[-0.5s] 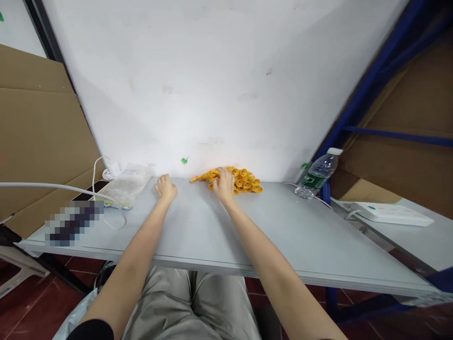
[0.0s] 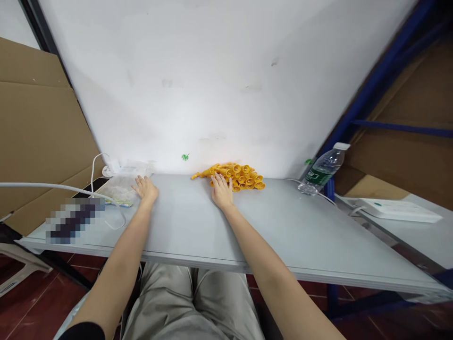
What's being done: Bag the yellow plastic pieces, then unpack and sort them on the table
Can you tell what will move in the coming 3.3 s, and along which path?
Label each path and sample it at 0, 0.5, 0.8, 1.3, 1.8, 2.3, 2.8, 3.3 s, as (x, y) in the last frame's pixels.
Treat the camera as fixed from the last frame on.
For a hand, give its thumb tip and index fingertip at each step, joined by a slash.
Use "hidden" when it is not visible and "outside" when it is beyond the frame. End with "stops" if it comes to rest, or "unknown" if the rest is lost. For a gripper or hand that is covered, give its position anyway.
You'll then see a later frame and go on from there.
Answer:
clear plastic bag with colorful header: (125, 186) (126, 184) (127, 180) (147, 171) (177, 188) (175, 187) (170, 187) (168, 188)
yellow plastic horn piece: hidden hidden hidden hidden (219, 168) (218, 181) (212, 189) (207, 198)
left hand: (151, 187)/(145, 177) (142, 186)/(139, 177) (141, 183)/(140, 174) (156, 178)/(161, 162) (176, 197)/(191, 193) (183, 199)/(186, 197) (187, 189)/(182, 191) (196, 193)/(186, 191)
right hand: (216, 189)/(211, 176) (215, 187)/(212, 176) (216, 179)/(213, 173) (216, 178)/(214, 174) (224, 172)/(226, 167) (221, 187)/(226, 183) (218, 194)/(219, 188) (217, 200)/(216, 193)

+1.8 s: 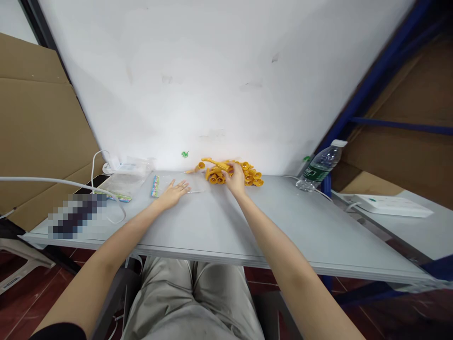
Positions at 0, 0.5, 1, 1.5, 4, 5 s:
clear plastic bag with colorful header: (177, 184) (175, 184) (170, 183) (169, 185) (188, 187) (172, 188)
yellow plastic horn piece: (218, 165) (217, 178) (211, 185) (207, 195) (182, 194) (169, 191)
left hand: (176, 194)/(190, 189) (183, 195)/(186, 194) (187, 186)/(182, 188) (195, 190)/(186, 188) (173, 182)/(177, 181) (162, 184)/(164, 187)
right hand: (224, 169)/(225, 164) (221, 184)/(225, 179) (217, 190)/(218, 185) (216, 197)/(216, 190) (184, 201)/(185, 193) (198, 180)/(195, 179)

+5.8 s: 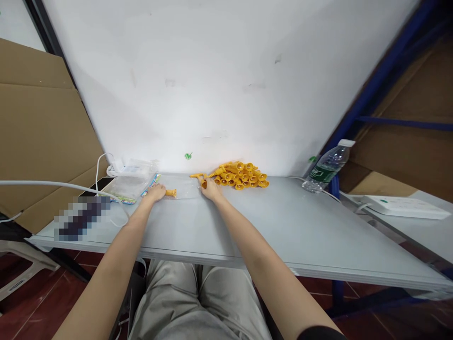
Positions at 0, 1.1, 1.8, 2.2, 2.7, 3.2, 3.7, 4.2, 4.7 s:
clear plastic bag with colorful header: (174, 189) (180, 190) (188, 195) (189, 197) (189, 195) (181, 192) (175, 188) stops
yellow plastic horn piece: (171, 193) (178, 196) (189, 201) (190, 201) (189, 200) (179, 197) (170, 193) (170, 193) (174, 194)
yellow plastic horn piece: (199, 176) (206, 188) (195, 191) (193, 188) (191, 187) (181, 183) (171, 181) (170, 181) (175, 182)
left hand: (163, 187)/(165, 189) (171, 190)/(171, 190) (184, 193)/(184, 191) (185, 194)/(185, 188) (184, 193)/(184, 187) (174, 190)/(173, 186) (164, 188)/(162, 184) (164, 188)/(162, 184) (168, 189)/(167, 185)
right hand: (200, 186)/(203, 180) (215, 194)/(215, 187) (199, 196)/(201, 191) (197, 194)/(199, 189) (197, 193)/(198, 190) (201, 188)/(196, 185) (212, 181)/(209, 172) (204, 178)/(204, 179) (217, 181)/(214, 177)

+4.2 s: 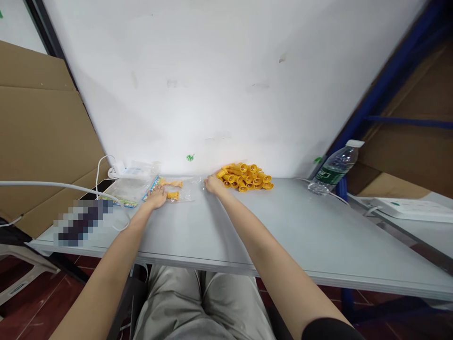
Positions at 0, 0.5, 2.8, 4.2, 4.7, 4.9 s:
clear plastic bag with colorful header: (176, 190) (179, 191) (188, 199) (185, 195) stops
yellow plastic horn piece: (172, 195) (176, 197) (185, 204) (187, 200) stops
yellow plastic horn piece: (172, 183) (176, 184) (185, 192) (185, 187) stops
yellow plastic horn piece: (218, 177) (220, 179) (203, 192) (194, 189) stops
left hand: (165, 190)/(164, 186) (170, 191)/(169, 187) (183, 190)/(184, 188) (181, 187)/(180, 182) (183, 188)/(181, 182) unknown
right hand: (206, 180)/(206, 181) (219, 183)/(216, 179) (214, 196)/(208, 193) (206, 196)/(199, 186) (229, 178)/(225, 175) (230, 181)/(227, 177)

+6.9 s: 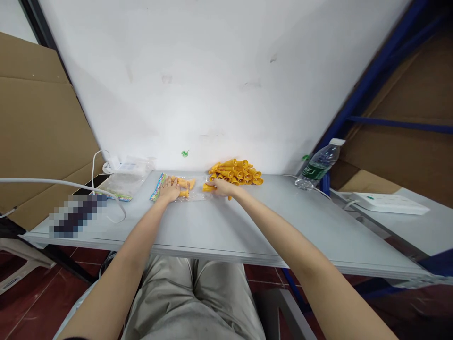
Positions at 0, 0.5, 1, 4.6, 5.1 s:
yellow plastic horn piece: (213, 190) (201, 188) (192, 191) hidden hidden
left hand: (178, 184)/(176, 178) (181, 184)/(179, 178) (171, 175)/(175, 177) (174, 181)/(179, 179) (173, 182)/(179, 179)
right hand: (214, 192)/(206, 189) (201, 191)/(201, 189) (198, 194)/(194, 193) (211, 166)/(217, 166) (220, 161)/(225, 164)

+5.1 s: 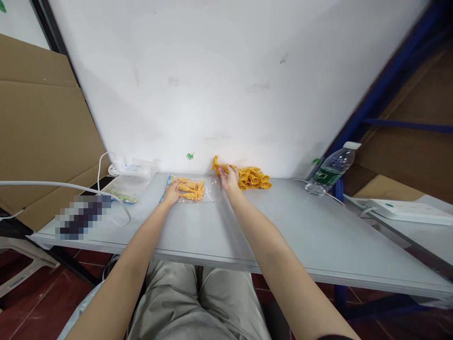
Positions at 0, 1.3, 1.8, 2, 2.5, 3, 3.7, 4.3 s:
yellow plastic horn piece: (222, 169) (219, 192) (218, 195) (211, 193) (204, 189) (196, 194) (192, 194) (189, 194)
right hand: (226, 164)/(231, 167) (218, 195)/(212, 186) (225, 198)/(222, 198) (215, 196)/(213, 196) (209, 193)/(209, 191) (198, 197)/(196, 195) (203, 193)/(206, 191) (204, 188)/(206, 191)

